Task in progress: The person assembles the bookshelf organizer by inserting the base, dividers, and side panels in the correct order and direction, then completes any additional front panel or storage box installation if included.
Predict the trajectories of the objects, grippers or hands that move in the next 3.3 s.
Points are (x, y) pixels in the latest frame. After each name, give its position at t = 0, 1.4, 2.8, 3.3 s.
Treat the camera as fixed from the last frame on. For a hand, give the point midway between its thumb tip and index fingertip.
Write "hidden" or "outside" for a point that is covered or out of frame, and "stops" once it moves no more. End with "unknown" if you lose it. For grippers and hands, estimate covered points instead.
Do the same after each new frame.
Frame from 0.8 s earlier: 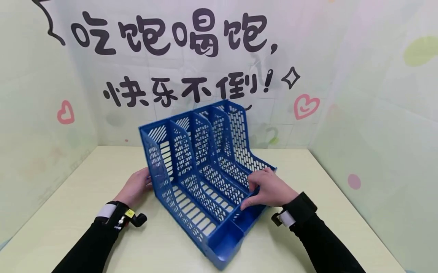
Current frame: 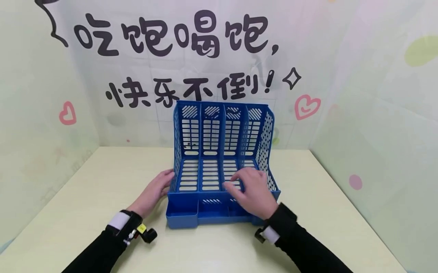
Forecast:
blue plastic bookshelf organizer: (222, 167) (223, 168) (223, 161) (224, 155)
left hand: (168, 169) (198, 190) (172, 188) (170, 185)
right hand: (225, 183) (239, 187) (260, 187) (264, 187)

